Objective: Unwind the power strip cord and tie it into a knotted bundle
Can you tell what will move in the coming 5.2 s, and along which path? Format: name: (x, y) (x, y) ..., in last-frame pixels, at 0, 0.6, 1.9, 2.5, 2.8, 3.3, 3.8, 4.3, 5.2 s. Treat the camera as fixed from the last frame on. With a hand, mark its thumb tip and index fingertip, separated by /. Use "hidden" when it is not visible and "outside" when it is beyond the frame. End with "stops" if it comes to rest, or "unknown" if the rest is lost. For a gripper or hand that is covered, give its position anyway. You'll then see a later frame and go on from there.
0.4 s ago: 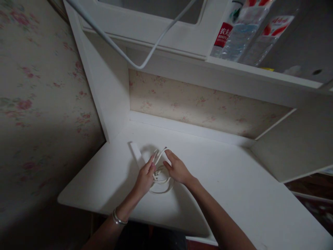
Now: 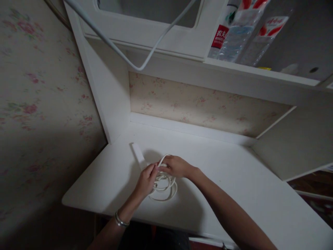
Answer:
white power strip with cord: (159, 178) (173, 169) (175, 185) (159, 184) (154, 177) (153, 176) (153, 176) (155, 178) (160, 161)
left hand: (159, 168)/(163, 166) (155, 167)/(154, 172) (152, 163)/(150, 165) (159, 165)/(159, 166) (157, 161)/(160, 162) (157, 160)/(157, 158) (156, 159)/(156, 160) (158, 162)/(156, 167) (133, 169)/(139, 158)
right hand: (159, 168)/(157, 167) (213, 158)/(209, 156) (203, 193)/(204, 196) (159, 156)/(160, 164) (157, 154)/(159, 162) (165, 170)/(162, 171) (164, 165)/(156, 156) (161, 165)/(158, 163) (188, 165)/(188, 164)

